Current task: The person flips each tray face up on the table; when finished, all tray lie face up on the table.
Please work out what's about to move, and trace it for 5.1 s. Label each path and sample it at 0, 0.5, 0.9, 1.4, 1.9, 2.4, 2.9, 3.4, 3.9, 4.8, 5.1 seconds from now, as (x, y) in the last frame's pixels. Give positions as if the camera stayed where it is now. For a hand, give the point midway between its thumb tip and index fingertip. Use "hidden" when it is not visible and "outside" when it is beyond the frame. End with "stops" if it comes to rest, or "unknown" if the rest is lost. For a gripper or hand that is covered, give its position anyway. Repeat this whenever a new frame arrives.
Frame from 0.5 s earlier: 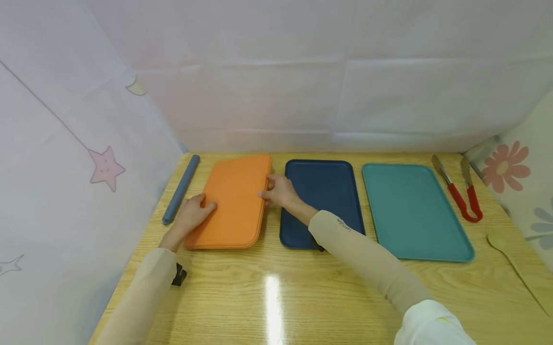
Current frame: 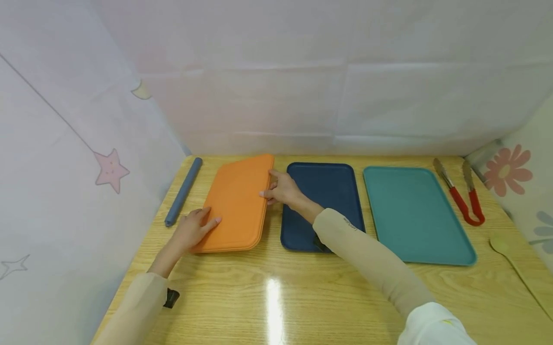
orange plastic tray: (236, 203) (238, 201) (241, 198) (243, 192) (246, 192) (246, 193) (246, 200) (246, 200) (247, 200) (237, 199) (235, 200)
left hand: (207, 212) (209, 237) (212, 237) (215, 237) (224, 236) (228, 235) (230, 226) (230, 219) (229, 220) (200, 211) (191, 210)
right hand: (257, 181) (258, 176) (257, 170) (254, 158) (254, 152) (250, 152) (244, 154) (239, 154) (240, 153) (262, 202) (261, 205)

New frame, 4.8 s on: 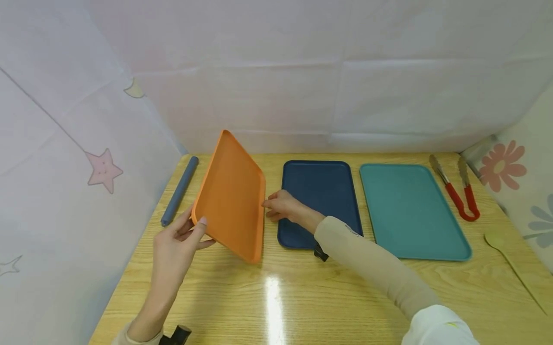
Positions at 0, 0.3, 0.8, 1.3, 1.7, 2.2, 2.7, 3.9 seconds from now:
orange plastic tray: (232, 197) (230, 199) (230, 200) (230, 206) stops
left hand: (194, 211) (185, 210) (181, 203) (180, 193) (184, 196) (187, 202) stops

